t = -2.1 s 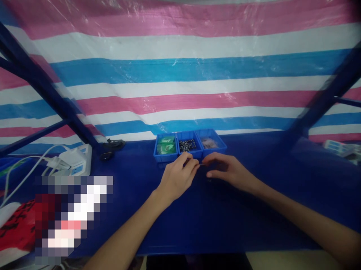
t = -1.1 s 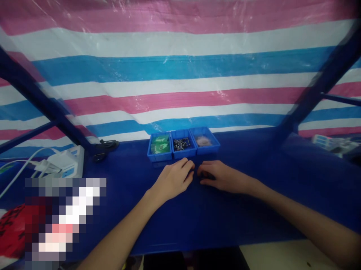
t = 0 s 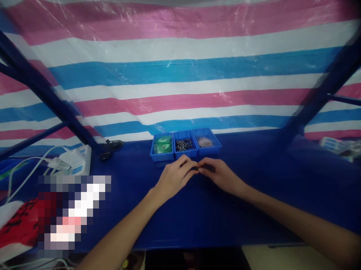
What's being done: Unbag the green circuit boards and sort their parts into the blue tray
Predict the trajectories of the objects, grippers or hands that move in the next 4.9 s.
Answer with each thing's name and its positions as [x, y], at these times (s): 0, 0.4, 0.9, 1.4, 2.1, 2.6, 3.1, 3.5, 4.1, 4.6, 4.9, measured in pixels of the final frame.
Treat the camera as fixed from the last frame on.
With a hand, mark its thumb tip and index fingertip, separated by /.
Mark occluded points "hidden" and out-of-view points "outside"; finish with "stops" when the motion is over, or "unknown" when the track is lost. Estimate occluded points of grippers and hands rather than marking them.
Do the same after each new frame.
single tiny black component: [198, 167] [196, 166] [197, 167] [197, 165] [183, 143] hidden hidden hidden hidden hidden hidden
left hand: [196, 171]/[197, 166] [194, 168]/[197, 166] [196, 167]/[198, 169] [195, 169]/[197, 166] [189, 173]/[185, 173] [189, 173]/[186, 172] [188, 179]/[188, 174] [172, 196]/[169, 176] [174, 197]/[170, 176] [170, 196]/[168, 181] [167, 185]/[168, 178]
right hand: [199, 169]/[196, 170] [198, 167]/[198, 170] [201, 168]/[198, 168] [200, 166]/[198, 169] [189, 146]/[184, 146] [209, 149]/[205, 148] [198, 171]/[194, 171] [216, 194]/[208, 174] [225, 195]/[218, 176] [226, 193]/[218, 185] [210, 186]/[202, 179]

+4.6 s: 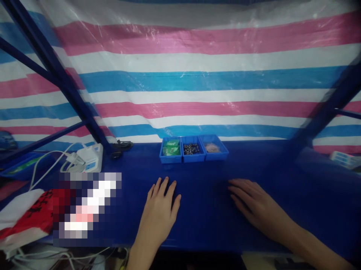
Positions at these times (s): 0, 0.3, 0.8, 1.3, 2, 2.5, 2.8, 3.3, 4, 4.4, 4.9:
small blue plastic tray: [171, 150] [171, 150] [171, 150] [172, 147] [170, 153] [169, 165] [171, 176] [177, 179] [183, 170] [183, 166] [179, 163]
bunch of bagged green circuit boards: [171, 148] [171, 148] [171, 148] [171, 148] [170, 152] [169, 164] [172, 174] [177, 175] [193, 179] [194, 174] [194, 173]
left hand: [179, 197]/[177, 182] [177, 185]/[177, 179] [190, 159]/[193, 154] [179, 153]/[181, 149] [159, 155]/[162, 145] [163, 148]/[163, 147] [162, 150]/[160, 158] [167, 149]/[162, 162] [188, 166]/[187, 158] [198, 178]/[168, 152] [194, 182]/[176, 166]
right hand: [234, 198]/[226, 190] [218, 189]/[210, 183] [202, 169]/[196, 159] [202, 169]/[196, 159] [202, 173]/[193, 163] [196, 192]/[181, 180] [194, 194]/[184, 179] [194, 194]/[180, 180] [197, 188]/[185, 171] [200, 182]/[189, 170] [210, 174]/[196, 173]

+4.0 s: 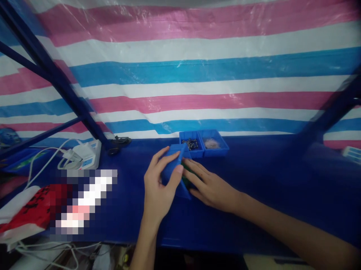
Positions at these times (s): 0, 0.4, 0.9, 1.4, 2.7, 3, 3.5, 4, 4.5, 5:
small blue plastic tray: [177, 168] [178, 164] [176, 159] [177, 159] [170, 152] [170, 148] [171, 145] stops
bunch of bagged green circuit boards: [187, 178] [190, 172] [190, 170] [196, 174] [202, 173] [202, 174] [198, 176] [197, 180] [197, 180] [202, 179]
left hand: [180, 164]/[180, 155] [191, 177]/[160, 149] [189, 180]/[171, 164] [187, 179]/[166, 158] [174, 168]/[154, 147] unknown
right hand: [191, 187]/[178, 169] [195, 180]/[184, 167] [207, 172]/[192, 170] [211, 169]/[207, 172] [194, 193]/[185, 178] [198, 186]/[189, 180] [195, 193]/[184, 177] [209, 155]/[201, 148] [211, 154]/[202, 151] [206, 169]/[200, 162]

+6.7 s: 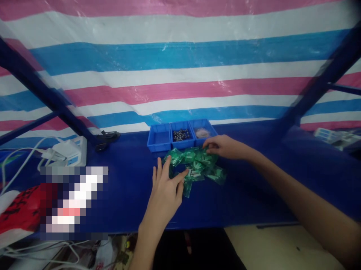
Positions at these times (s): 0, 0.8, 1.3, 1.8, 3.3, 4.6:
small blue plastic tray: [182, 135] [182, 135] [182, 135] [182, 135] [189, 145] [201, 121]
heap of small black components: [181, 135] [181, 135] [181, 135] [181, 135] [190, 148] [187, 166]
left hand: [182, 180]/[189, 171] [180, 181]/[178, 166] [179, 141]/[177, 130] [175, 145]/[176, 142] [192, 176]/[177, 157] [180, 159]/[175, 142]
right hand: [208, 151]/[204, 150] [204, 172]/[199, 169] [216, 127]/[215, 124] [214, 131]/[213, 129] [194, 147]/[200, 126] [209, 131]/[215, 103]

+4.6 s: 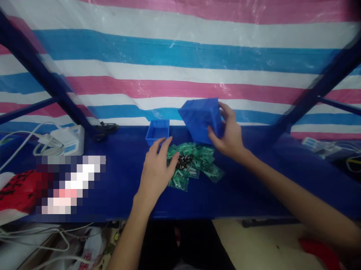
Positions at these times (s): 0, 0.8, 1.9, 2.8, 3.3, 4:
small blue plastic tray: [201, 119] [179, 127] stops
small blue plastic tray: hidden [200, 130] [204, 125] [189, 122] [189, 125] [203, 117]
bunch of small copper-colored diodes: [200, 131] [200, 131] [203, 127] [191, 135] [183, 142] [192, 155]
left hand: [178, 153]/[174, 137] [171, 139]/[173, 135] [178, 139]/[176, 132] [192, 143]/[191, 126] [184, 147]/[182, 146] [181, 150]/[181, 148]
right hand: [207, 130]/[215, 104] [204, 124]/[205, 120] [214, 126]/[210, 127] [199, 143]/[201, 127] [197, 143]/[199, 126] [212, 130]/[217, 114]

